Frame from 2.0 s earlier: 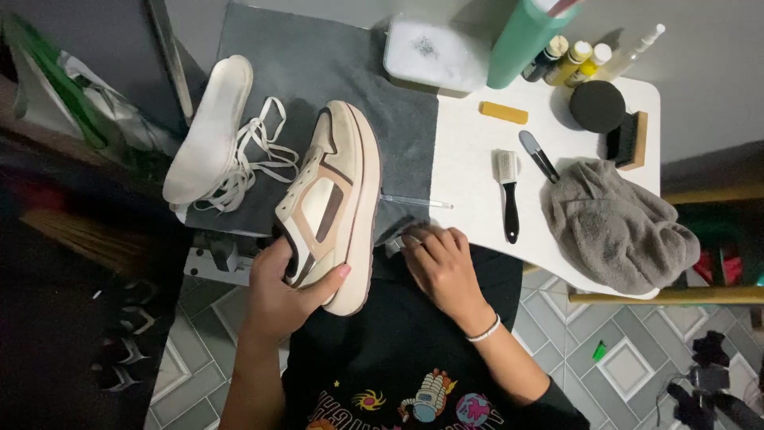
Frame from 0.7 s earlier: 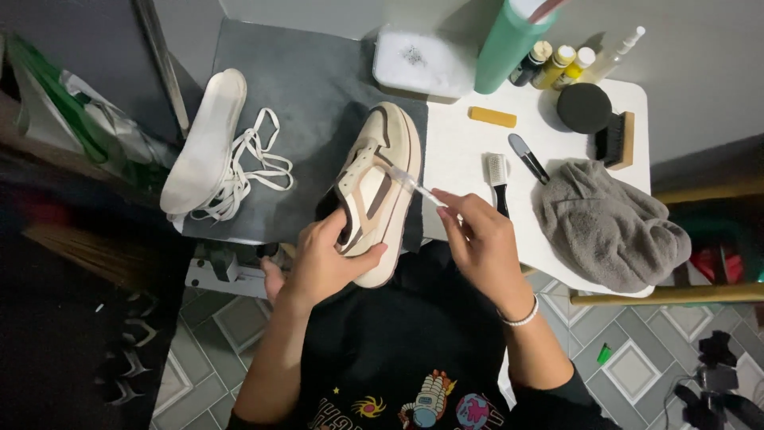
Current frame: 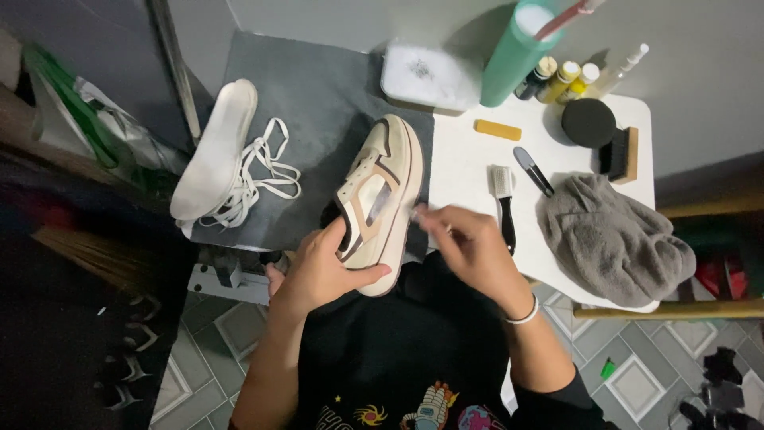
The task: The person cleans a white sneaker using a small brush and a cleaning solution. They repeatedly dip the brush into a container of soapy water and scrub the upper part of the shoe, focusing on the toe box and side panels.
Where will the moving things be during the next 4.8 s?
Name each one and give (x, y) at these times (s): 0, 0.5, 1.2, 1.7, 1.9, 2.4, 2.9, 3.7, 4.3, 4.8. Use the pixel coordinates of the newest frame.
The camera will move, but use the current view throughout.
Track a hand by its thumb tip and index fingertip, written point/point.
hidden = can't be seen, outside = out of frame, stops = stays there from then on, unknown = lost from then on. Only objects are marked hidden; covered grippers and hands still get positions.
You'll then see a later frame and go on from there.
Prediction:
clear-handled toothbrush: (413, 213) (474, 93) (452, 75) (450, 86) (441, 109) (399, 215) (409, 200) (414, 197) (415, 196) (413, 219)
left hand: (381, 269)/(359, 231) (388, 272)/(351, 223) (386, 272)/(356, 222) (386, 271)/(353, 224) (393, 271)/(347, 219) (391, 272)/(339, 224) (395, 270)/(354, 236) (393, 266)/(361, 249) stops
right hand: (422, 223)/(414, 229) (489, 102)/(485, 95) (460, 80)/(460, 76) (462, 104)/(457, 93) (447, 130)/(448, 115) (418, 223)/(411, 229) (423, 208)/(416, 217) (430, 203)/(419, 212) (436, 211)/(427, 214) (434, 230)/(422, 237)

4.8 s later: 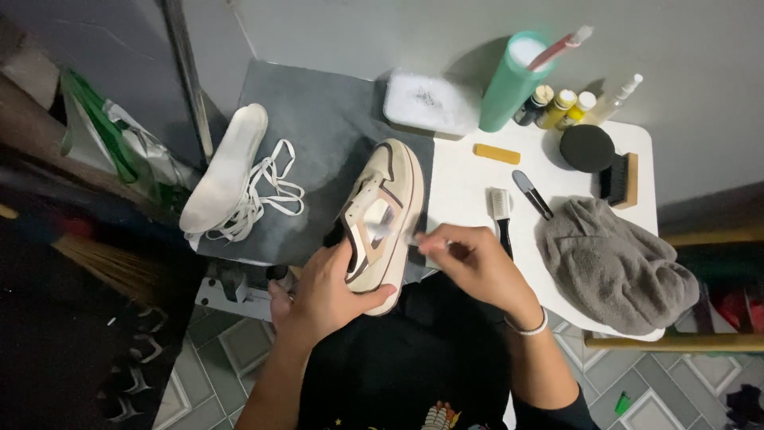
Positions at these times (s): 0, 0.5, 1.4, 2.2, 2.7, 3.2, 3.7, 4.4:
clear-handled toothbrush: (407, 238) (402, 245) (401, 250) (421, 181) (453, 112) (430, 164) (415, 224) (400, 223)
right hand: (427, 249)/(415, 255) (414, 258)/(409, 267) (417, 260)/(415, 271) (435, 193)/(428, 192) (463, 118)/(462, 118) (449, 185)/(437, 174) (430, 231)/(421, 238) (411, 233)/(406, 241)

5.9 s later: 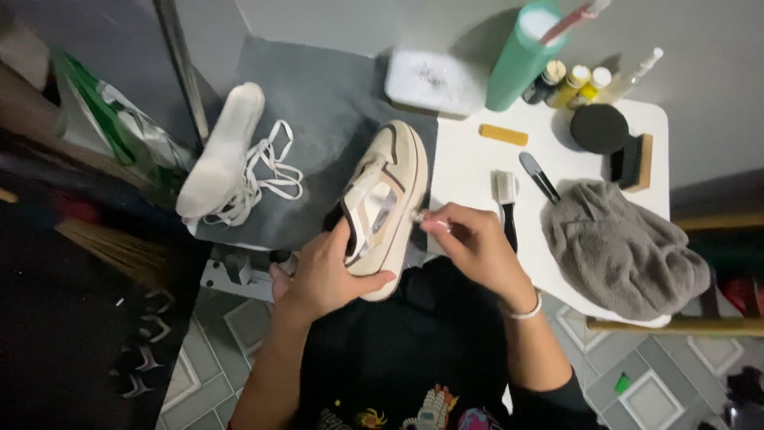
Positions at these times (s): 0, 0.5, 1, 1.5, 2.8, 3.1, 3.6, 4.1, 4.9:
clear-handled toothbrush: (412, 214) (406, 234) (402, 235) (412, 216) (420, 187) (459, 89) (461, 85) (404, 211) (409, 189)
left hand: (384, 280)/(347, 216) (387, 280)/(354, 227) (387, 278)/(349, 216) (389, 281)/(349, 223) (393, 272)/(361, 257) (403, 276)/(367, 259) (399, 280)/(358, 258) (393, 272)/(360, 257) (394, 271)/(363, 250)
right hand: (425, 222)/(421, 231) (415, 241)/(413, 252) (418, 244)/(417, 253) (427, 222)/(419, 230) (438, 190)/(433, 199) (468, 100)/(469, 96) (473, 98)/(475, 98) (424, 222)/(413, 226) (432, 208)/(424, 216)

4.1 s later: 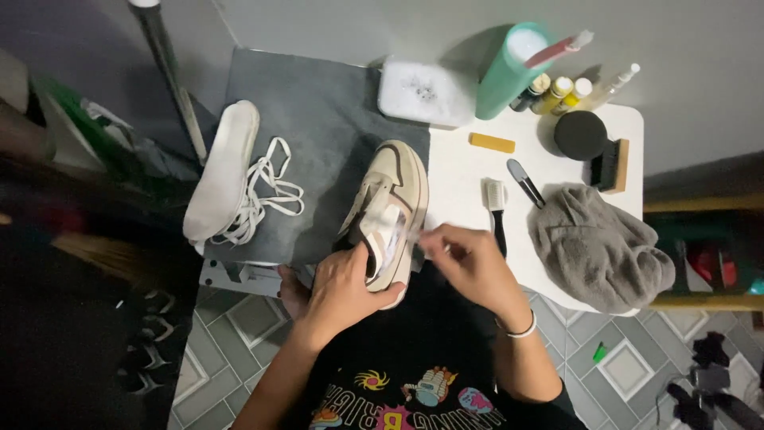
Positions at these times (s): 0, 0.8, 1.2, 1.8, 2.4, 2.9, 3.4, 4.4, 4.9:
clear-handled toothbrush: (408, 234) (413, 214) (410, 228) (402, 235) (405, 244) (402, 250) (411, 243) (448, 93) (422, 196)
right hand: (427, 244)/(417, 248) (434, 231)/(427, 238) (428, 238)/(418, 249) (414, 241)/(406, 250) (422, 256)/(417, 261) (417, 260)/(415, 265) (420, 252)/(416, 258) (458, 101)/(454, 96) (449, 200)/(438, 205)

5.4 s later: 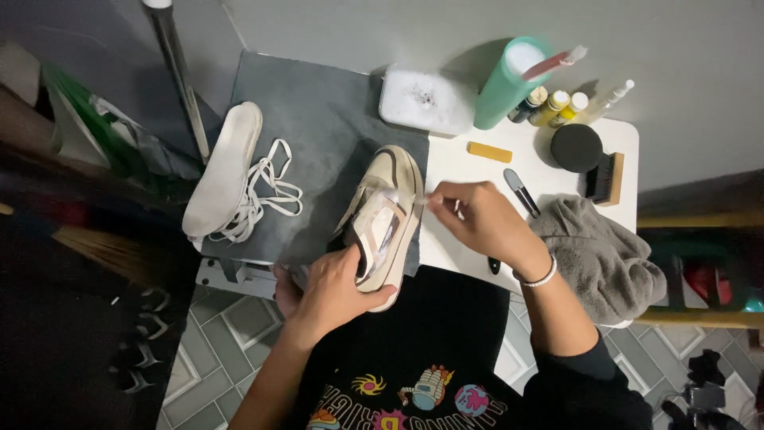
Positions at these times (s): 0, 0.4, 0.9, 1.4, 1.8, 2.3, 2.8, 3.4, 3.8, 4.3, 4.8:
clear-handled toothbrush: (419, 199) (420, 195) (422, 206) (417, 225) (421, 214) (429, 215) (414, 213) (409, 218) (412, 209) stops
right hand: (434, 203)/(433, 213) (436, 199)/(436, 209) (437, 210)/(434, 218) (433, 238)/(433, 251) (432, 231)/(429, 232) (443, 234)/(442, 235) (428, 225)/(424, 223) (424, 237)/(419, 231) (425, 220)/(418, 218) (420, 221)/(418, 233) (423, 215)/(424, 228)

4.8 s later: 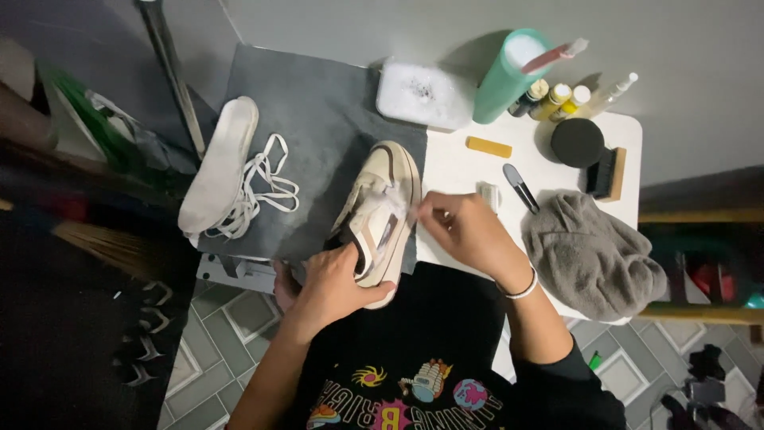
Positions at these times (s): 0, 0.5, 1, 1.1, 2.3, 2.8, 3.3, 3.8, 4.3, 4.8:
clear-handled toothbrush: (408, 210) (411, 220) (398, 259) (405, 248) (417, 246) (408, 255) (406, 239) (392, 243) (385, 257) (385, 270)
right hand: (418, 212)/(419, 226) (427, 233)/(421, 242) (409, 267)/(409, 278) (415, 257)/(414, 267) (429, 254)/(422, 257) (420, 261)/(416, 269) (420, 251)/(414, 254) (408, 256)/(410, 266) (396, 273)/(399, 284) (393, 280)/(395, 292)

